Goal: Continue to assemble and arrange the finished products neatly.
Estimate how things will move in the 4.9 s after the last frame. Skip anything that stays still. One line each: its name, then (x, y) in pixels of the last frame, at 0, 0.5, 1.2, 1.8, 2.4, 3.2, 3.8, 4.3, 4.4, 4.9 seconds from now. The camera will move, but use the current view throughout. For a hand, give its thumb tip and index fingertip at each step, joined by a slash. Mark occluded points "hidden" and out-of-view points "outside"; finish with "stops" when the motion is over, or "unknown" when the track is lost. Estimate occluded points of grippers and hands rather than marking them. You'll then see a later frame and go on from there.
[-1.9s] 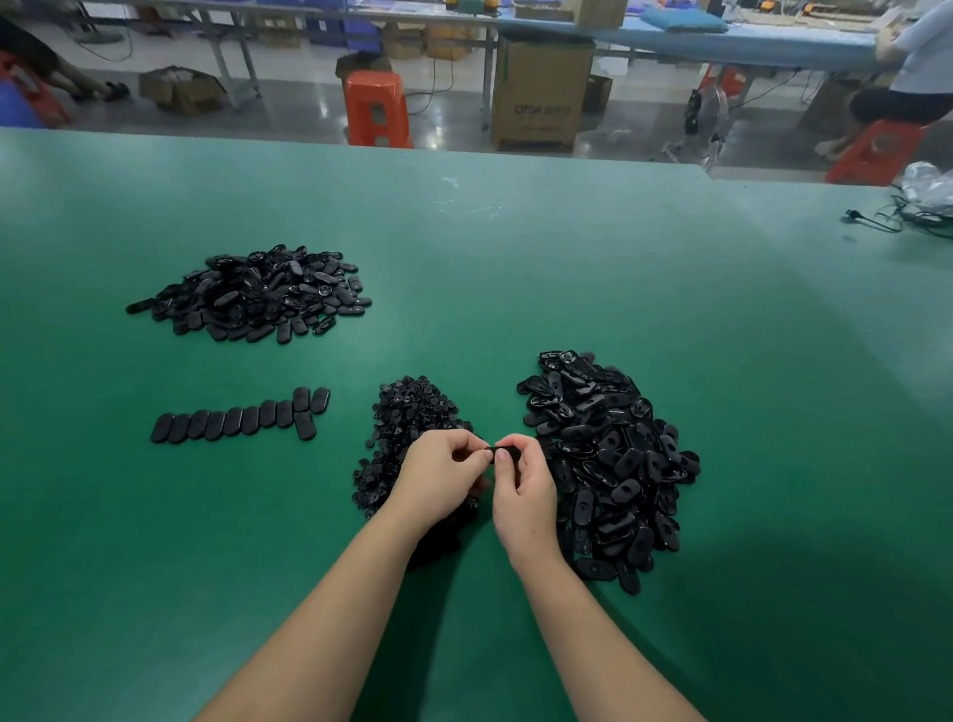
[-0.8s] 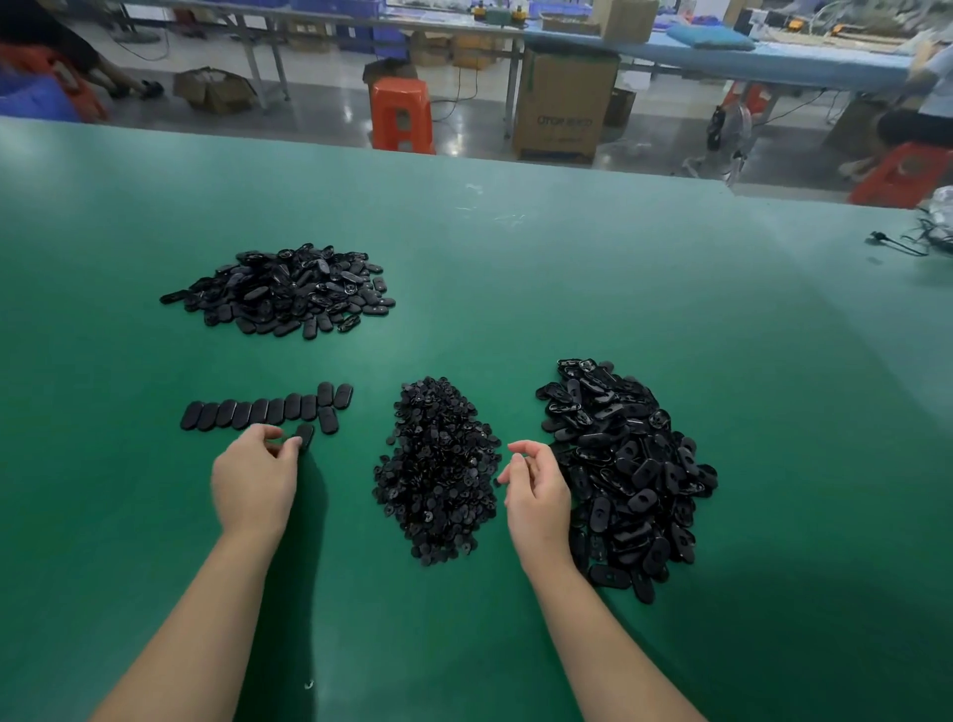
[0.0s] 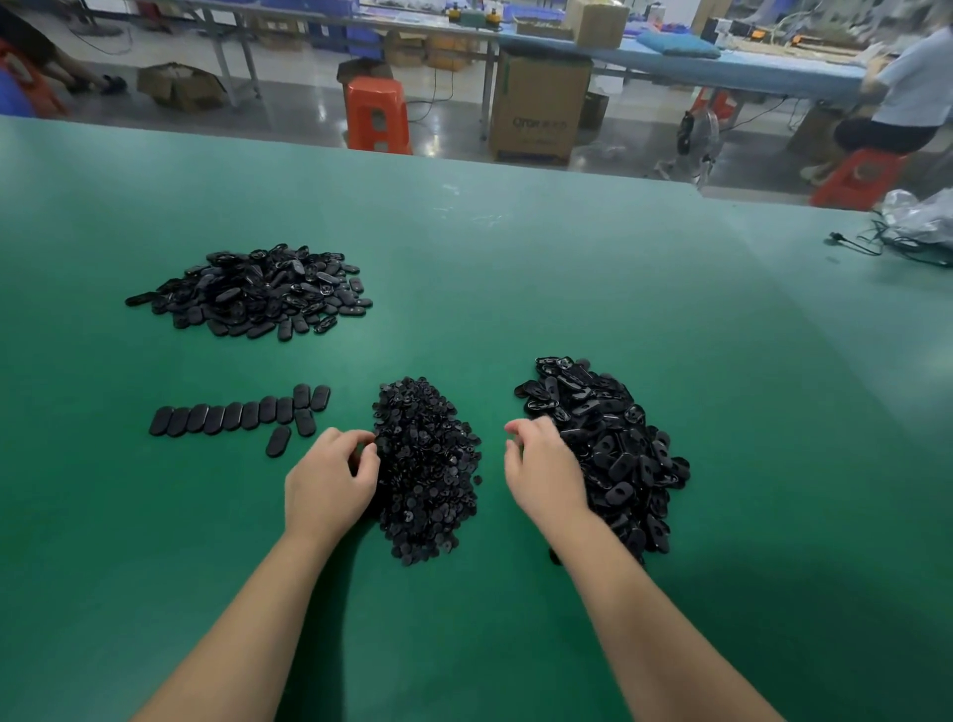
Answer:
black oval plastic shell: hidden (509, 436) (497, 418) (499, 445) (506, 445) (489, 458) (486, 458) (483, 455) (486, 456) (494, 452)
left hand: (368, 445)/(371, 439) (365, 449)/(374, 443) (353, 445)/(361, 432) (358, 443)/(358, 443) (360, 446)/(363, 443) (361, 448)/(364, 441) (343, 434)/(349, 434) (470, 444)/(471, 427) (471, 447)/(476, 436) (468, 454)/(480, 441)
right hand: (512, 439)/(509, 428) (514, 434)/(518, 429) (500, 414)/(500, 411) (504, 451)/(511, 417) (501, 448)/(508, 451) (483, 460)/(480, 458) (500, 458)/(497, 459) (497, 460)/(499, 463) (496, 462)/(499, 465) (499, 466)/(488, 447)

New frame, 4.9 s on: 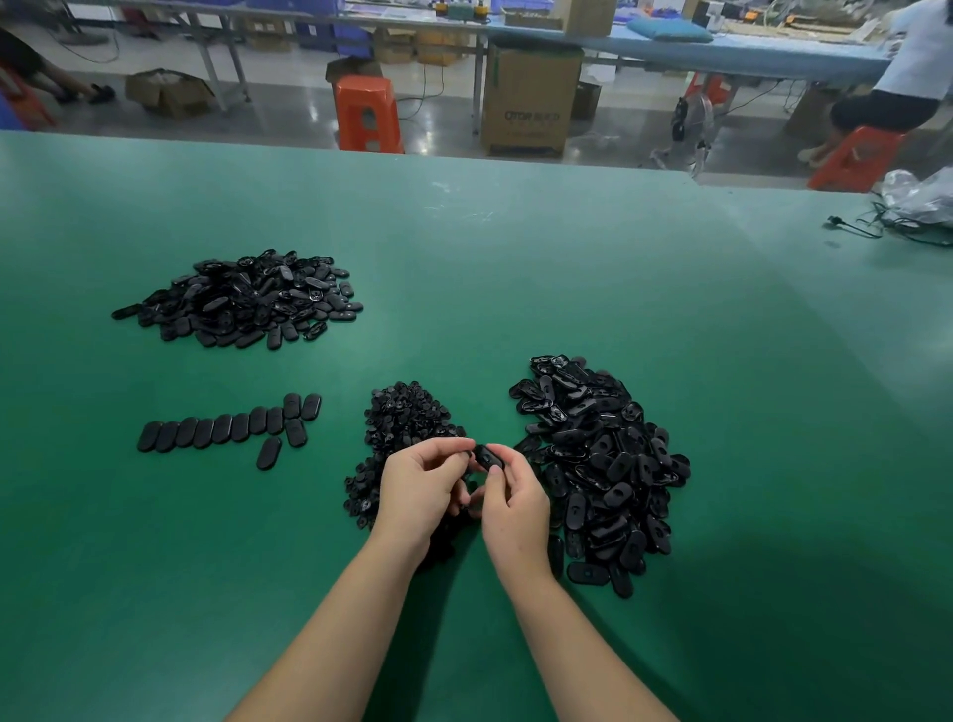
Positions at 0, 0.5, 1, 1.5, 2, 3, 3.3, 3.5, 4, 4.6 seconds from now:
left hand: (461, 460)/(474, 447) (461, 446)/(469, 439) (474, 454)/(479, 456) (478, 456)/(485, 459) (483, 455)/(480, 446) (485, 469)/(481, 464) (482, 472)/(476, 468) (482, 473)/(476, 470) (473, 465)/(470, 458) (468, 456)/(474, 462)

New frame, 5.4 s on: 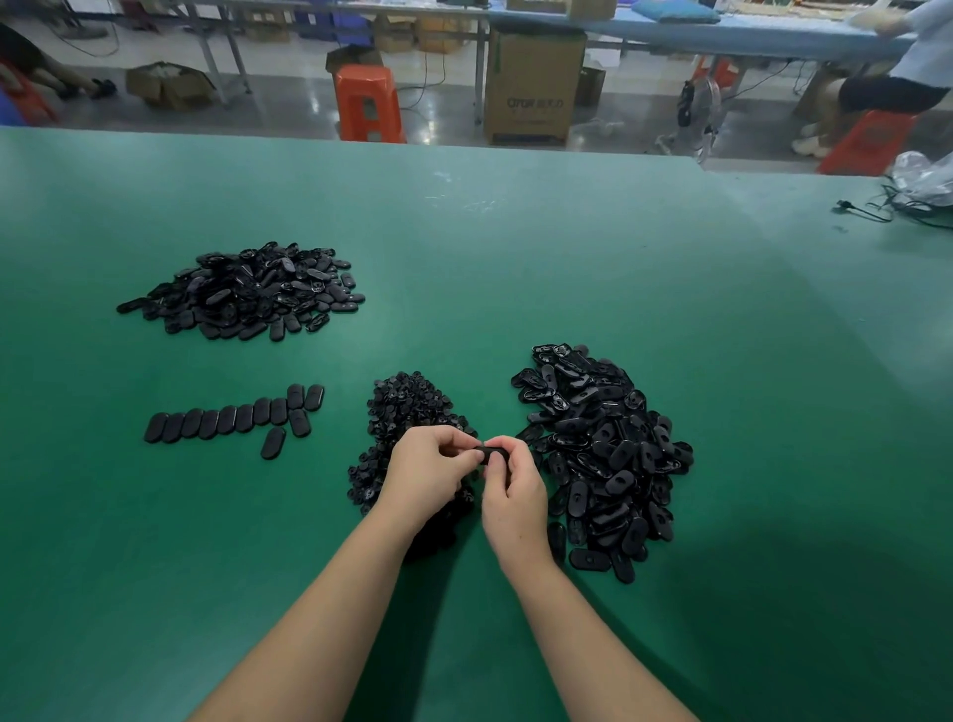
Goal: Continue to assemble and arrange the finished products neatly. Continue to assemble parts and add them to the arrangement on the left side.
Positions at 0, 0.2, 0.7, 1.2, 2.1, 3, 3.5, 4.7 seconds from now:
black oval plastic shell: (493, 453) (493, 453) (495, 455) (498, 453) (283, 429) (246, 445) stops
left hand: (479, 452)/(481, 451) (481, 453)/(481, 455) (479, 457)/(480, 462) (484, 451)/(485, 458) (276, 439)/(273, 436) (358, 448)/(363, 436) (346, 458)/(350, 447) (351, 452)/(357, 447)
right hand: (495, 455)/(484, 450) (495, 455)/(485, 449) (495, 458)/(484, 452) (496, 453)/(489, 451) (490, 455)/(482, 449) (488, 463)/(475, 457) (516, 454)/(504, 442) (494, 448)/(494, 415)

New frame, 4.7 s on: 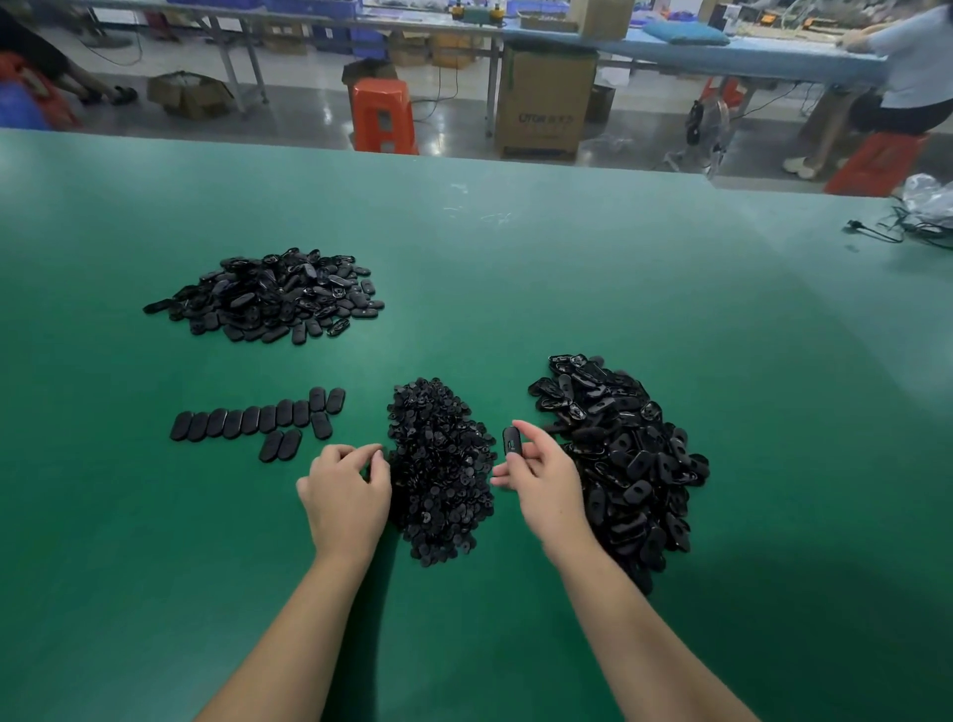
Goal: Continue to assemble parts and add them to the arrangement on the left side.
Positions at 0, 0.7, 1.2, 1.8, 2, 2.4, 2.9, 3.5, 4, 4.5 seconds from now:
black oval plastic shell: (512, 442) (522, 465) (523, 471) (521, 468) (525, 468) (524, 468) (508, 462) (518, 462) stops
left hand: (372, 455)/(377, 451) (372, 458)/(372, 452) (364, 445)/(372, 445) (353, 447)/(365, 446) (356, 449)/(369, 449) (357, 454)/(369, 438) (395, 458)/(404, 443) (499, 456)/(506, 455) (504, 458)/(515, 459) (510, 456)/(508, 442)
right hand: (514, 455)/(514, 423) (513, 473)/(517, 451) (515, 466)/(523, 464) (521, 465)/(516, 440) (527, 467)/(516, 451) (519, 469)/(519, 458) (528, 466)/(518, 445) (533, 465)/(515, 456) stops

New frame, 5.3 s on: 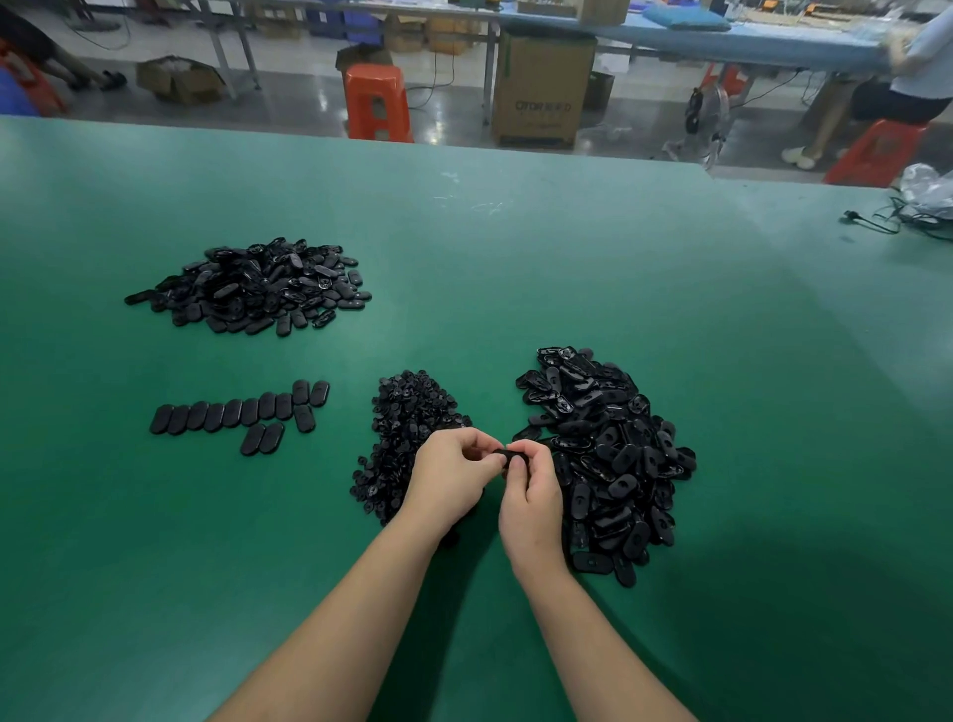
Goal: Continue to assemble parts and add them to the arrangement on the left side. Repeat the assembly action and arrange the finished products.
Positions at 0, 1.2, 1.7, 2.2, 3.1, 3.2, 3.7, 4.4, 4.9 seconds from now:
black oval plastic shell: (511, 456) (513, 459) (496, 458) (225, 442) stops
black oval plastic shell: hidden hidden hidden hidden hidden hidden (505, 459) (490, 441) (505, 449)
left hand: (502, 457)/(505, 456) (495, 454)/(504, 458) (482, 465)/(490, 444) (226, 450)/(212, 451) (339, 442)/(353, 443) stops
right hand: (516, 459)/(505, 452) (513, 459)/(507, 454) (516, 455)/(506, 449) (502, 454)/(495, 459) (505, 455)/(491, 448) (515, 445)/(506, 426) (518, 450)/(509, 444) (503, 450)/(492, 427) (503, 453)/(514, 439)

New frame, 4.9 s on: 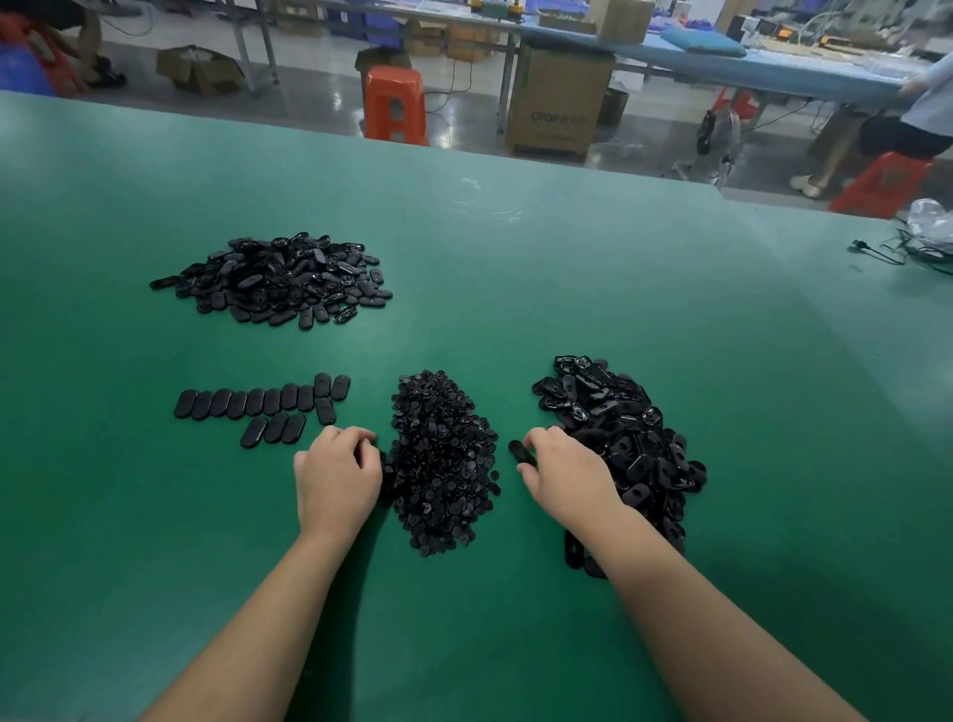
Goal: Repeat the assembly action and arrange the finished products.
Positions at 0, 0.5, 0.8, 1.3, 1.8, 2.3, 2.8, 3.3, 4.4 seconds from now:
left hand: (360, 441)/(371, 439) (347, 439)/(360, 429) (363, 442)/(376, 436) (379, 443)/(379, 450) (370, 438)/(373, 446) (428, 422)/(438, 415) (509, 450)/(519, 454) stops
right hand: (519, 456)/(530, 443) (519, 455)/(523, 442) (536, 443)/(528, 421) (532, 460)/(520, 446) (522, 471)/(519, 449) (523, 469)/(520, 451) (530, 468)/(524, 448) stops

